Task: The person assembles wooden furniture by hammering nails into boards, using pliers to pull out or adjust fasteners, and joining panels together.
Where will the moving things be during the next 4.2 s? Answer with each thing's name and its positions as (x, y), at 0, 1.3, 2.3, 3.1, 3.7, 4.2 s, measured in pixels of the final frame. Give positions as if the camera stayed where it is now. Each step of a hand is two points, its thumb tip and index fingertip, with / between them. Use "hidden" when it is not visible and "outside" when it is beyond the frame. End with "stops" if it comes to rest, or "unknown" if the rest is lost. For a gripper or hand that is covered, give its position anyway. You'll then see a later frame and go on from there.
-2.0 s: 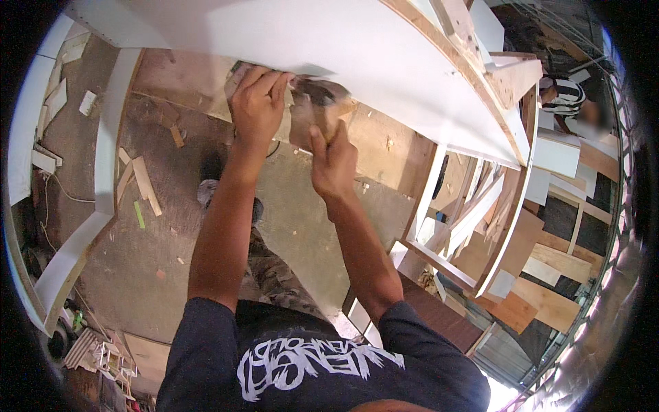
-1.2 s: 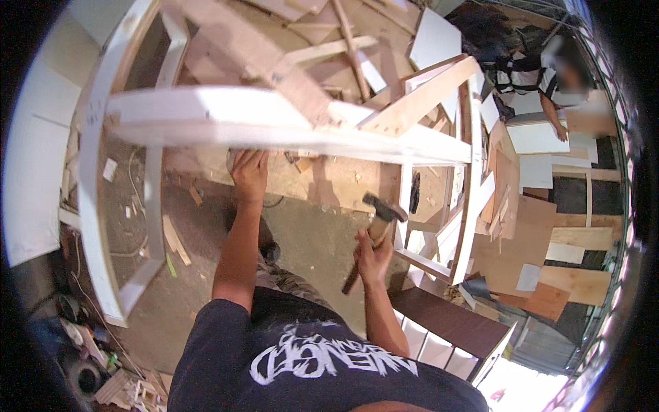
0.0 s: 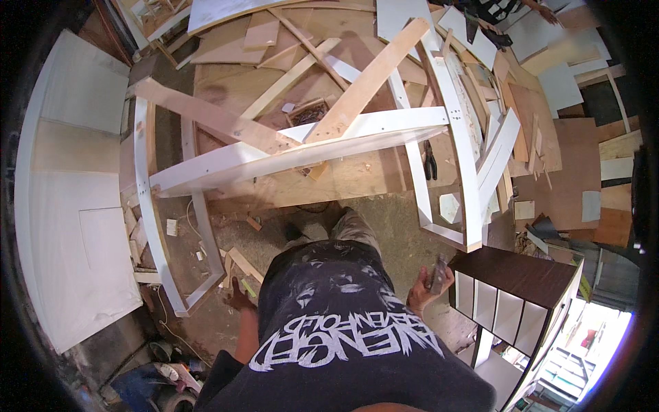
wooden-handled claw hammer: (432, 283) (528, 255) (538, 90) (369, 167) (373, 177) (373, 177)
white wooden furniture frame with braces: (299, 152) (282, 132) (290, 36) (318, 31) stops
left hand: (226, 280)/(228, 279) (116, 276)/(115, 273) (52, 77)/(63, 70) (307, 195)/(305, 187) (373, 220)/(371, 217) (481, 229)/(479, 229)
right hand: (423, 266)/(438, 264) (544, 206)/(544, 207) (535, 40)/(534, 53) (360, 164)/(361, 150) (405, 221)/(413, 209) (492, 244)/(489, 239)

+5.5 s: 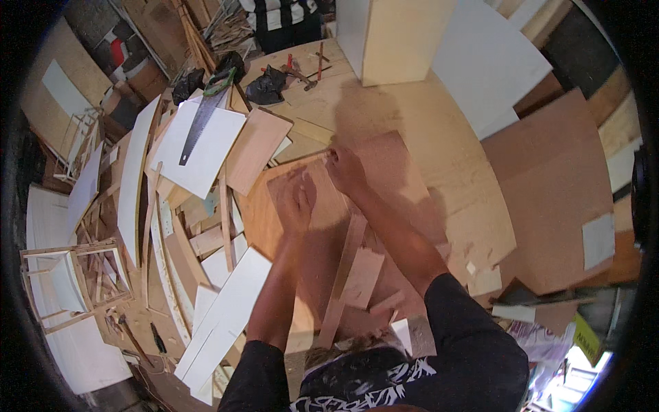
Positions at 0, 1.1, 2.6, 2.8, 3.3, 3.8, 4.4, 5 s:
red-handled snips: (299, 72) (291, 69) (341, 167) (309, 275) outside outside outside (97, 375)
left hand: (302, 185)/(299, 176) (309, 129)/(305, 125) (324, 196)/(324, 183) (298, 263)/(300, 250) outside/(216, 409) outside outside (100, 348)/(102, 343)
right hand: (331, 160)/(333, 151) (296, 83)/(295, 80) (346, 186)/(350, 180) (324, 263)/(325, 256) (236, 410)/(235, 406) outside (165, 408)/(156, 398) (122, 368)/(122, 363)

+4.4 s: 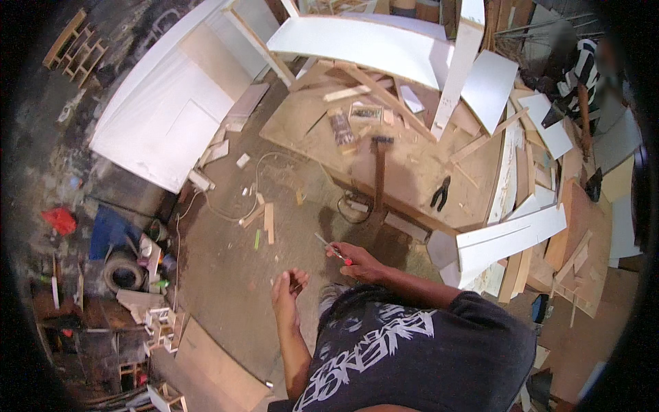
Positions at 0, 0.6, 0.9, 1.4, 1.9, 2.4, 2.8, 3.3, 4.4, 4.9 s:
red-handled snips: (338, 253) (351, 172) (351, 145) (351, 112) (358, 96) (357, 91) (357, 90) (359, 90) (392, 84) (389, 86)
left hand: (284, 275)/(295, 272) (299, 131)/(303, 130) (309, 78)/(323, 87) (311, 88)/(317, 87) (315, 88)/(319, 89) (315, 93)/(318, 91) (314, 91)/(318, 92) (316, 87)/(320, 87) (310, 85)/(309, 90) (363, 89)/(365, 89)
right hand: (340, 271)/(331, 249) (336, 177)/(340, 173) (335, 152)/(340, 148) (346, 117)/(357, 115) (350, 99)/(369, 99) (347, 95)/(369, 95) (348, 92)/(371, 94) (355, 91)/(371, 89) (385, 87)/(397, 87) (382, 88)/(398, 91)

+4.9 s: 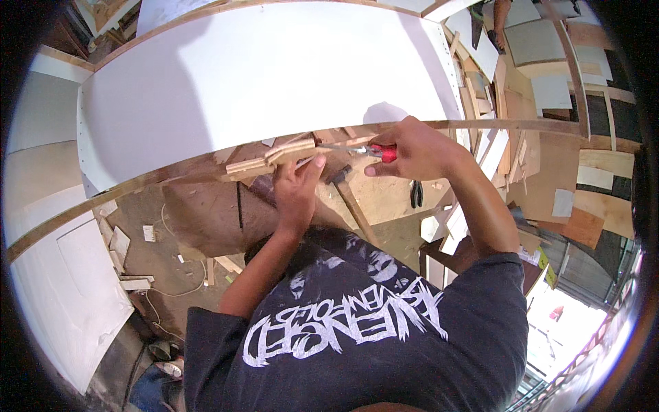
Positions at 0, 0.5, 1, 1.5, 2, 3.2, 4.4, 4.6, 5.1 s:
red-handled snips: (371, 151) (375, 150) (359, 161) (368, 161) (377, 181) hidden (378, 186) stops
black pliers: (416, 194) (416, 194) (416, 194) (416, 194) (416, 194) (387, 166) (345, 151) stops
left hand: (319, 162)/(310, 150) (317, 178)/(311, 166) (310, 171)/(312, 170) (308, 176)/(310, 172) (294, 149)/(297, 145) (309, 161)/(308, 153) (328, 155)/(326, 151) (334, 153)/(334, 151) (332, 153)/(328, 151)
right hand: (374, 174)/(383, 151) (377, 174)/(384, 150) (359, 168)/(365, 147) (361, 178)/(366, 147) (370, 193)/(392, 184) (368, 191)/(356, 169) (360, 160)/(355, 144) (359, 160)/(356, 150) (353, 165)/(367, 158)

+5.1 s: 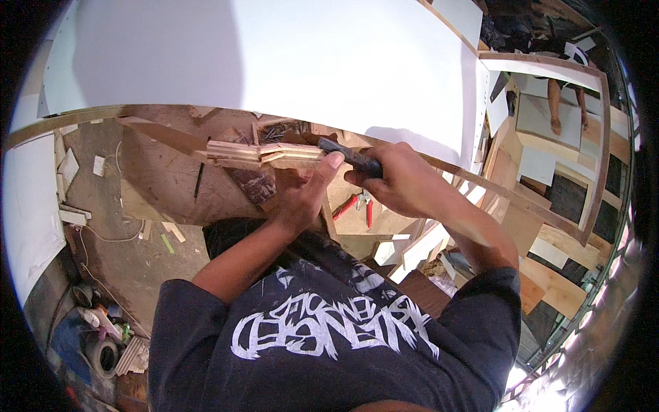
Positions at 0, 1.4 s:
left hand: (335, 156)/(329, 152) (299, 144)/(322, 144)
right hand: (353, 178)/(369, 175) (340, 187)/(363, 200)

